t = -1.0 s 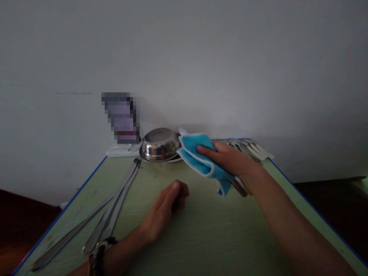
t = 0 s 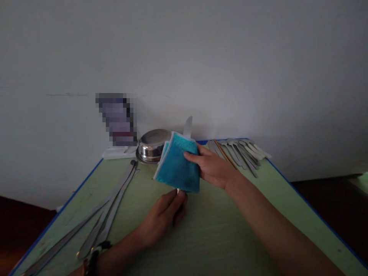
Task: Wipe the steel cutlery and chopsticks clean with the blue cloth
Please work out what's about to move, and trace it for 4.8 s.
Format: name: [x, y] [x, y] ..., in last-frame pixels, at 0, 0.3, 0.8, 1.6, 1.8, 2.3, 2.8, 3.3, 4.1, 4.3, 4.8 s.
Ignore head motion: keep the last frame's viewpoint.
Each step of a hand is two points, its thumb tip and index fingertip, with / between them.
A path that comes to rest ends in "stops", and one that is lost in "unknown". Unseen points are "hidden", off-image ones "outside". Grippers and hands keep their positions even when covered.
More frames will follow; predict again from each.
blue cloth with white trim: [178, 163] [202, 141] [188, 145] [182, 151] [188, 149] [186, 149] [177, 154] [193, 151] [195, 149] [189, 153] [221, 141]
steel table knife: [181, 172] [195, 170] [194, 174] [188, 177] [190, 176] [181, 173] [181, 173] [193, 176] [189, 173] [189, 176] [204, 174]
left hand: [186, 191]/[183, 211] [191, 197]/[184, 217] [190, 197]/[185, 218] [190, 196]/[185, 215] [189, 196]/[183, 215] [182, 188]/[179, 206] [183, 189]/[181, 206] [187, 194]/[182, 215] [186, 191]/[182, 210] [187, 193]/[182, 212] [190, 204]/[183, 226]
right hand: [183, 154]/[181, 144] [220, 128]/[209, 126] [202, 138]/[203, 132] [191, 144]/[188, 135] [189, 154]/[187, 141] [198, 156]/[195, 145] [195, 137]/[188, 140] [195, 138]/[192, 139] [196, 140]/[193, 141] [191, 144]/[189, 144] [216, 137]/[218, 144]

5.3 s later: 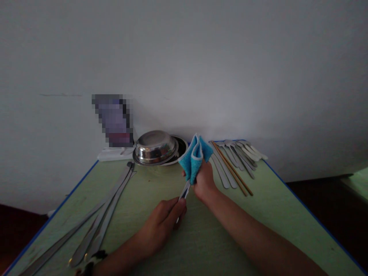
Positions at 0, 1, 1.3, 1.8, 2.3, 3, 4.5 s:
blue cloth with white trim: [195, 156] [187, 153] [203, 143] [197, 166] [223, 190] [209, 211] [216, 213]
steel table knife: [189, 183] [186, 182] [196, 174] [193, 157] [187, 189] [167, 154] [223, 161]
left hand: [186, 199]/[181, 221] [185, 199]/[181, 220] [187, 208]/[192, 220] [172, 191]/[173, 199] [165, 185]/[167, 205] [146, 118]/[134, 147] [220, 162]/[217, 152]
right hand: [197, 149]/[192, 160] [195, 146]/[188, 152] [204, 137]/[197, 143] [191, 160]/[191, 168] [211, 190]/[213, 194] [213, 218]/[200, 188] [223, 161]/[224, 160]

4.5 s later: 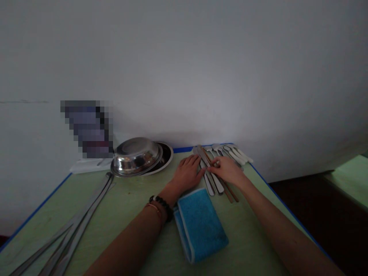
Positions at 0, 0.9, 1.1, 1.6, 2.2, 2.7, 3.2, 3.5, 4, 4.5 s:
left hand: [204, 169]/[202, 158] [207, 172]/[203, 160] [206, 171]/[202, 161] [204, 169]/[201, 162] [206, 169]/[202, 158] [208, 169]/[203, 156] [208, 172]/[202, 156] [212, 176]/[204, 156] [213, 174]/[206, 155] [207, 166]/[203, 154]
right hand: [208, 168]/[209, 167] [214, 172]/[213, 163] [211, 172]/[210, 162] [210, 171]/[206, 162] [209, 171]/[206, 162] [209, 170]/[207, 164] [214, 169]/[207, 163] [216, 171]/[207, 164] [214, 170]/[206, 163] [210, 164]/[207, 160]

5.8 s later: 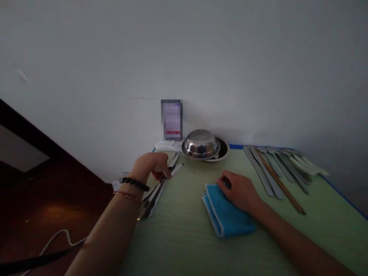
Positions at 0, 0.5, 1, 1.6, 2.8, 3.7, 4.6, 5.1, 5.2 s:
blue cloth with white trim: [227, 212] [227, 212] [227, 213] [267, 180] [231, 170] [239, 170] [229, 158] [225, 152] [224, 152]
steel table knife: [163, 182] [158, 178] [198, 180] [238, 200] [241, 204] [254, 187] [241, 173] [241, 170] [239, 170]
left hand: [169, 178]/[163, 178] [166, 170]/[163, 173] [216, 174]/[210, 180] [256, 184]/[254, 193] [265, 191]/[258, 194] [265, 193]/[263, 207] [249, 180]/[243, 197] [246, 178]/[241, 195] [245, 177]/[240, 194]
right hand: [218, 180]/[222, 184] [219, 180]/[222, 183] [229, 199]/[229, 189] [320, 162]/[304, 168] [267, 180]/[271, 173] [279, 168]/[277, 164] unknown

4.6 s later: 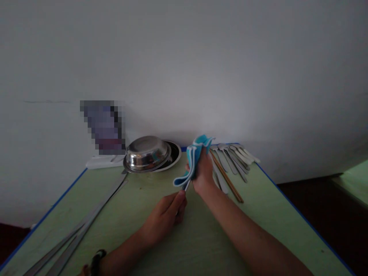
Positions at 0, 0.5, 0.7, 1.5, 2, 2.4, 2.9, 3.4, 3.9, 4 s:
blue cloth with white trim: [193, 161] [188, 155] [186, 156] [192, 144] [193, 146] [197, 146] [195, 154] [194, 151] [193, 156] [191, 157]
steel table knife: [189, 180] [189, 177] [187, 177] [189, 169] [193, 170] [194, 170] [193, 173] [192, 176] [189, 176] [187, 176]

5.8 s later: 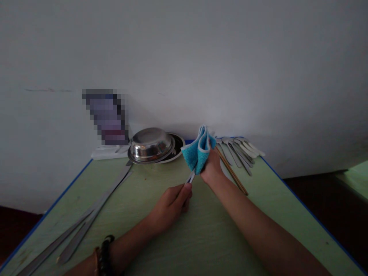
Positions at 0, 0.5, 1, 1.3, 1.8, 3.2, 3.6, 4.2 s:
blue cloth with white trim: [198, 150] [203, 148] [208, 145] [184, 158] [213, 144] hidden [219, 141] [195, 146]
steel table knife: [194, 172] [210, 162] [201, 167] [191, 176] [208, 169] [209, 172] [207, 169] [199, 169]
left hand: [192, 184]/[187, 204] [195, 192]/[200, 198] [195, 189]/[199, 195] [194, 188]/[192, 208] [198, 202]/[192, 223] [199, 221]/[201, 226] [196, 202]/[192, 215] [196, 200]/[186, 220]

